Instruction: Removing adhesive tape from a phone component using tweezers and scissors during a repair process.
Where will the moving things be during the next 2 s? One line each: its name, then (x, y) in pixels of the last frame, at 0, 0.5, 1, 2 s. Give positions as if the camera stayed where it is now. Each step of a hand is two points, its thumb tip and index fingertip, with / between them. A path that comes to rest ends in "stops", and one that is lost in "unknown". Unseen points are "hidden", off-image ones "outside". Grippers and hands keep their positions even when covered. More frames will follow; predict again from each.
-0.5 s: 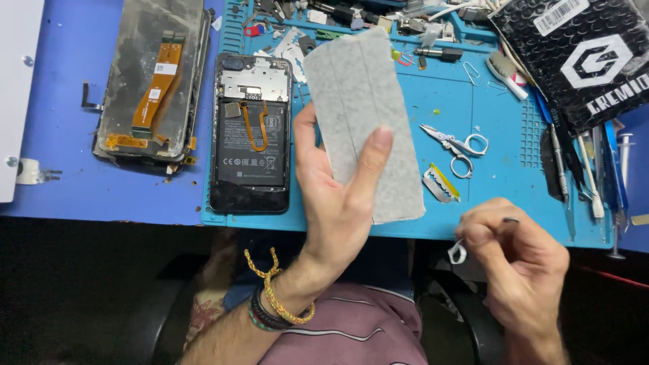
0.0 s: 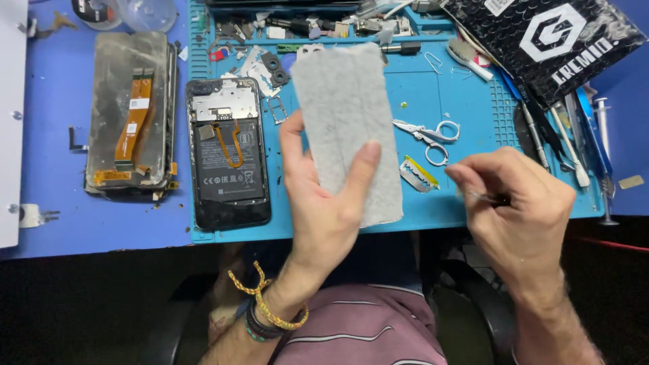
grey rectangular adhesive-backed sheet: (347, 132) (362, 185) stops
metal tweezers: (493, 199) (508, 178) (483, 225) (539, 129)
left hand: (373, 149)/(321, 116) (380, 208)/(319, 119) (463, 256)/(466, 219) unknown
right hand: (454, 161)/(461, 178) (470, 145)/(478, 151) (414, 231)/(468, 218) (466, 176)/(482, 140)

